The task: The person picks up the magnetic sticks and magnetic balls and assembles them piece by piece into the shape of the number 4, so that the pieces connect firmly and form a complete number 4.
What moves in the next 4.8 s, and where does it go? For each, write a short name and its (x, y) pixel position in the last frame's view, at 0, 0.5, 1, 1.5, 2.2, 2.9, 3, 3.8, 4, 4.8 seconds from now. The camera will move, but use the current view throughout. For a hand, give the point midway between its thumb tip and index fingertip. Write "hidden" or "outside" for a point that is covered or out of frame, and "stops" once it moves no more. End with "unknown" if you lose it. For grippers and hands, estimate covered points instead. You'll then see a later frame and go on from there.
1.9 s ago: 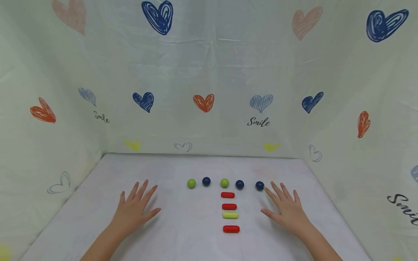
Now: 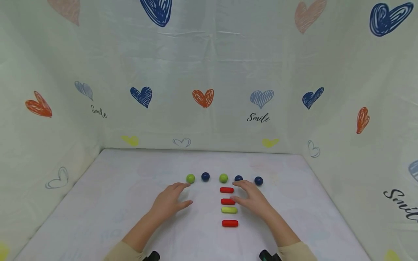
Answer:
red magnetic stick: (227, 190) (227, 190) (227, 190) (227, 190) (226, 189) (219, 190) (217, 190) (203, 193) (200, 194) (191, 195)
left hand: (188, 196) (195, 196) (203, 199) (211, 201) unknown
right hand: (230, 192) (225, 190) (222, 192) (221, 193) (221, 193) (213, 192) (211, 192) (198, 193) (195, 194) (187, 193)

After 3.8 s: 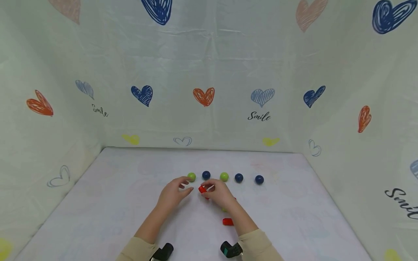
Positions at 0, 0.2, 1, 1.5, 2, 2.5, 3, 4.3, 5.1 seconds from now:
red magnetic stick: (204, 192) (201, 192) (191, 194) stops
left hand: (189, 187) (187, 186) (183, 177) (184, 176) (183, 176) (183, 176) (185, 175) stops
right hand: (199, 192) (196, 192) (187, 192) (187, 193) (186, 193) (186, 192) (187, 194) stops

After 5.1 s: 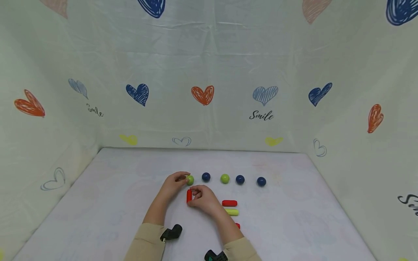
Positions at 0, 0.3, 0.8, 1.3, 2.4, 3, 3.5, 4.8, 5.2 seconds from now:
right hand: (186, 199) (186, 199) (187, 198) (187, 197) (187, 198) (190, 197) (200, 189) (208, 177) (207, 175)

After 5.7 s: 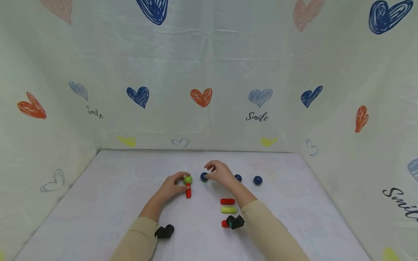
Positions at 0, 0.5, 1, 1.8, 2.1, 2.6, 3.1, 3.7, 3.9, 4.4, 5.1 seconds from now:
dark blue magnetic ball: (204, 177) (204, 177) (203, 177) (203, 178) (203, 181) (202, 185) (201, 189) (197, 195) (196, 197) (194, 199) (192, 200)
right hand: (202, 173) (200, 176) (199, 179) (199, 180) (198, 182) (198, 187) (197, 191) (193, 197) (192, 199) (190, 202) (188, 202)

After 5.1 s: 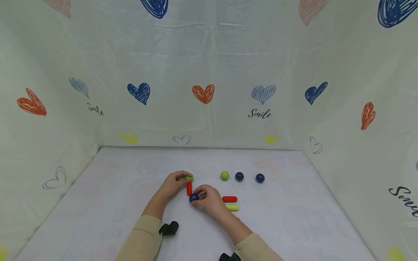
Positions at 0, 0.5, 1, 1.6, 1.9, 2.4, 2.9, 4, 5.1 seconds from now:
red magnetic stick: (189, 188) (189, 188) (190, 187) (191, 184) (191, 183) stops
left hand: (188, 180) (187, 180) (188, 179) (188, 177) (189, 178) (188, 178) (184, 178) (188, 186) (190, 191)
right hand: (190, 200) (189, 201) (188, 201) (189, 197) (189, 196) (189, 194) (189, 193) (215, 187) (223, 196)

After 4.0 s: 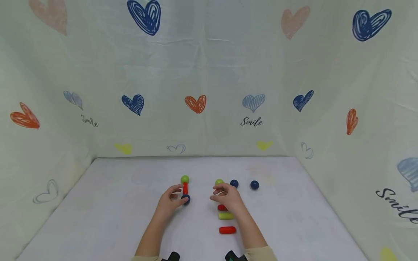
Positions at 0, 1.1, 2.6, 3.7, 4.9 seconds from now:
red magnetic stick: (223, 207) (223, 207) (223, 205) (217, 198) (202, 197)
right hand: (210, 194) (217, 203) (218, 209) (212, 203) (195, 200)

